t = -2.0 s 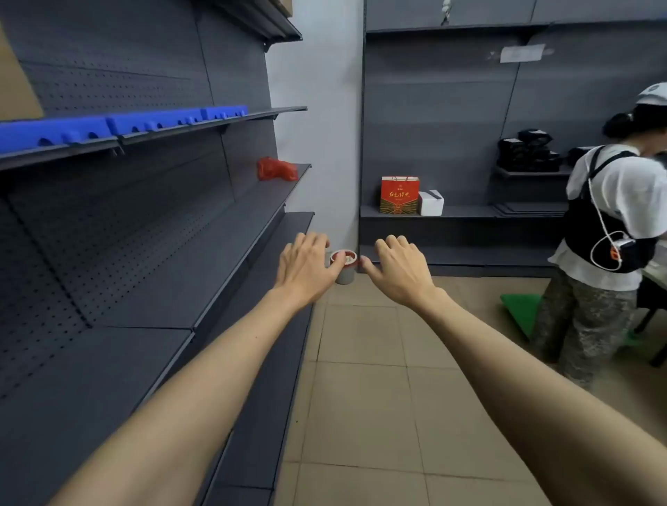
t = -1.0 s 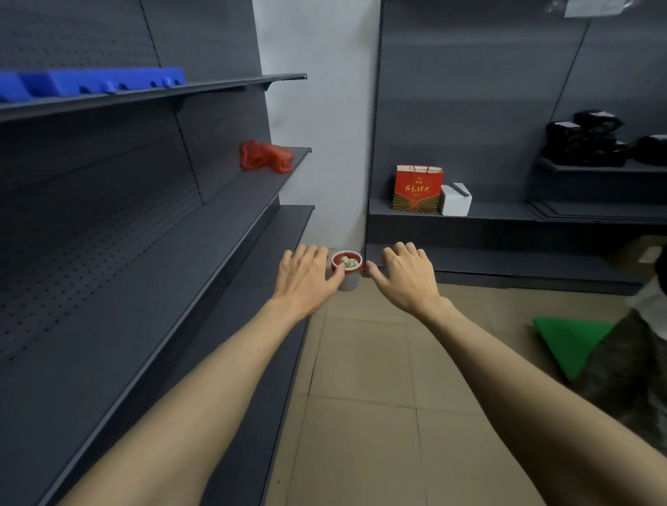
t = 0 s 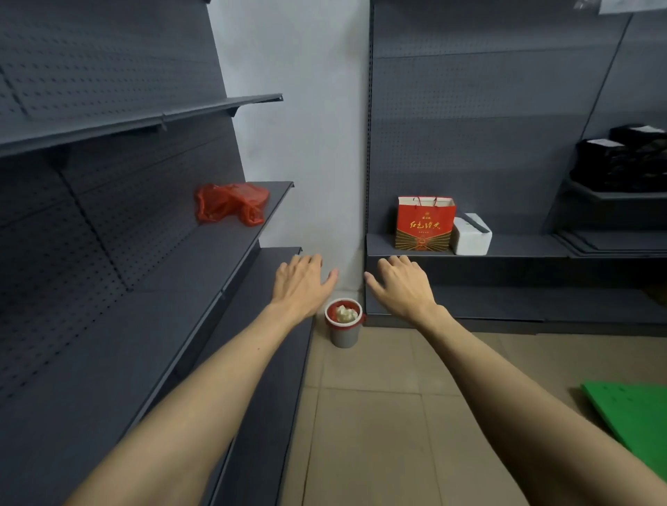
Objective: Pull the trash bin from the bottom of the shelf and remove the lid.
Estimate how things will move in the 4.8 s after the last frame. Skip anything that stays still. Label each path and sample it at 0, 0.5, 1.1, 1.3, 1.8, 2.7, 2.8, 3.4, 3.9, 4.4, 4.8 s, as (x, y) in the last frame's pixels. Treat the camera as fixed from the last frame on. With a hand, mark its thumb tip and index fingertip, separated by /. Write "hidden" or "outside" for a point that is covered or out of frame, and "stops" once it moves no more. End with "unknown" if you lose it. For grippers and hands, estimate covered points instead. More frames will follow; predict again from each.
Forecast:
white plastic bin ring lid: (344, 312) (344, 312) (344, 312) (344, 312) (344, 312) (344, 312) (344, 312) (344, 314) (344, 314) (358, 304) (385, 315)
left hand: (334, 270)/(316, 269) (344, 235)/(330, 239) (329, 211)/(321, 213) (331, 211)/(323, 214) (341, 208)/(334, 211) (338, 268)/(333, 268) (337, 277)/(332, 277) (329, 306)/(327, 304) (329, 309)/(328, 308) (342, 297)/(342, 296) (370, 307)/(371, 304)
right hand: (368, 272)/(385, 279) (371, 237)/(383, 241) (346, 211)/(357, 215) (346, 210)/(355, 214) (355, 210)/(362, 214) (351, 266)/(357, 268) (351, 276)/(357, 277) (355, 304)/(358, 303) (358, 306)/(358, 305) (375, 297)/(375, 296) (404, 313)/(406, 313)

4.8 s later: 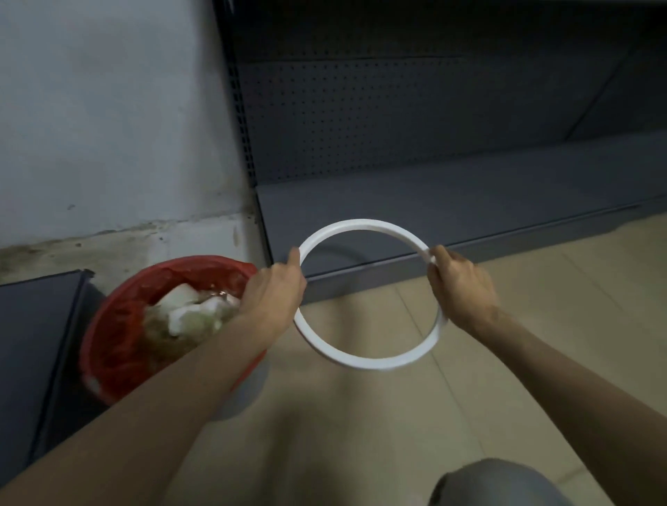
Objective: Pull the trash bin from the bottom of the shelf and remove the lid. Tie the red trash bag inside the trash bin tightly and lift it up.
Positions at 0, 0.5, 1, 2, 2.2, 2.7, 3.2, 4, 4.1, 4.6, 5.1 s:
white plastic bin ring lid: (367, 294) (385, 377) (382, 383) (363, 392) stops
filled red trash bag: (172, 323) (172, 323) (172, 323) (172, 323) (172, 323) (195, 328) (190, 329) (176, 334) (174, 335) (170, 339) (162, 339)
left hand: (294, 267)/(292, 252) (329, 350)/(331, 333) (340, 342)/(328, 337) (38, 318)/(33, 327) (56, 351)/(60, 344) (96, 358)/(109, 352) (69, 341)/(69, 341) (44, 336)/(53, 348) (22, 357)/(34, 368) (33, 354)/(37, 360) (45, 336)/(56, 342)
right hand: (433, 263)/(435, 259) (431, 359)/(436, 353) (422, 352)/(435, 349) (241, 259)/(269, 257) (258, 272)/(270, 279) (268, 303)/(269, 314) (286, 265)/(283, 275) (249, 241)/(245, 254) (250, 245)/(244, 258) (244, 243)/(238, 256) (228, 249)/(228, 262)

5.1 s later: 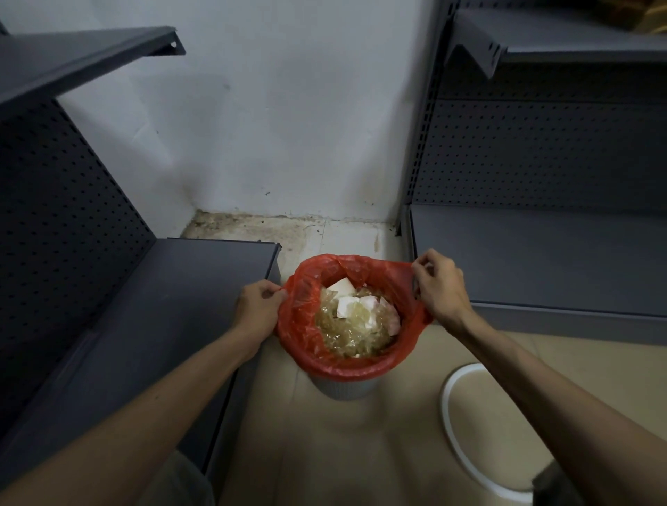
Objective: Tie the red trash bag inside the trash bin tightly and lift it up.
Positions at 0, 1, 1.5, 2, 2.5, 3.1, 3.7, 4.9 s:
filled red trash bag: (352, 316) (346, 315) (346, 322) (346, 325) (346, 324) (350, 325) (350, 328) (346, 336)
left hand: (282, 288)/(287, 294) (287, 224)/(288, 229) (370, 232)/(369, 233) (366, 245)/(378, 247) (360, 272)/(346, 248) (358, 280)/(352, 250) (361, 285)/(363, 290) (339, 287)/(343, 289)
right hand: (419, 262)/(414, 272) (396, 230)/(401, 247) (346, 258)/(343, 247) (351, 253)/(342, 260) (355, 257)/(347, 258) (367, 260)/(357, 269) (369, 260)/(353, 276) (352, 296)/(344, 295)

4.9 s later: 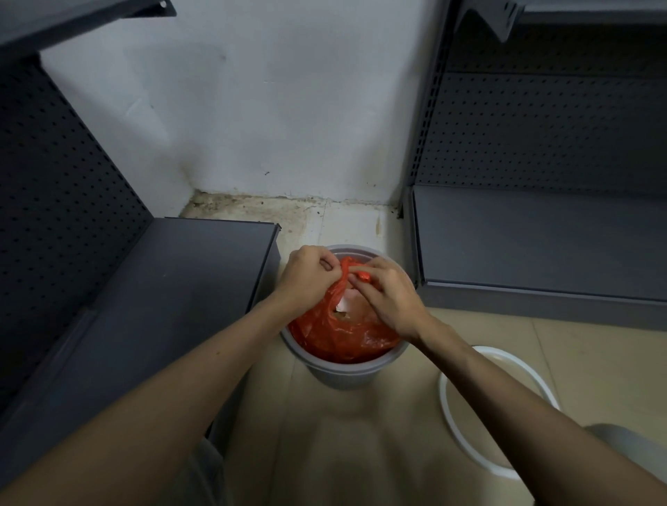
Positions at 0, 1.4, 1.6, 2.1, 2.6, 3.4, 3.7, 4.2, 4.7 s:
left hand: (338, 268)/(343, 270) (326, 264)/(327, 277) (310, 273)/(301, 289) (290, 291)/(286, 303) (346, 251)/(344, 252) (363, 250)/(361, 252) (358, 265)/(366, 272) (352, 284)/(363, 286) (358, 288)/(362, 289)
right hand: (352, 276)/(343, 275) (393, 261)/(388, 284) (408, 271)/(406, 296) (441, 289)/(431, 306) (345, 248)/(351, 252) (348, 262)/(348, 288) (364, 262)/(358, 289) (365, 292)/(366, 302) (364, 289)/(370, 304)

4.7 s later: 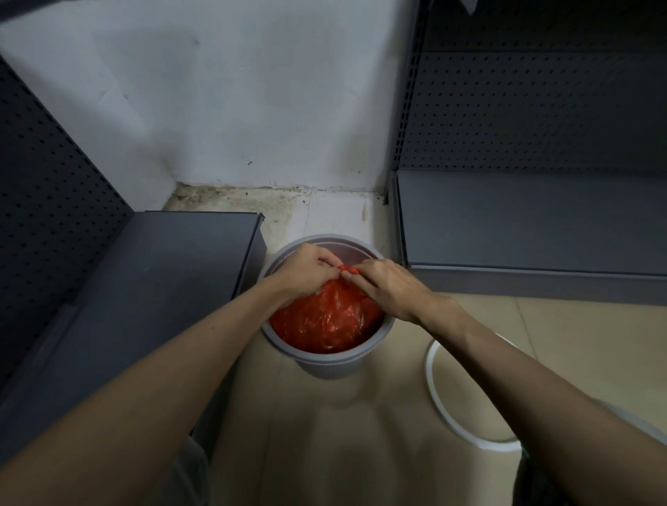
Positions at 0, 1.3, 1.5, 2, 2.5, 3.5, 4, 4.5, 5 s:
filled red trash bag: (328, 311) (330, 311) (329, 307) (328, 309) (325, 308) (326, 307) (321, 250) (318, 20) hidden
left hand: (338, 272)/(343, 273) (342, 274)/(343, 266) (342, 271)/(339, 263) (336, 272)/(329, 269) (293, 288)/(288, 285) (326, 267)/(326, 263) (315, 154)/(315, 153) outside unknown
right hand: (343, 272)/(350, 287) (352, 278)/(343, 270) (356, 260)/(351, 258) (355, 264)/(353, 261) (374, 273)/(375, 289) (335, 265)/(330, 259) (330, 150)/(329, 153) outside unknown

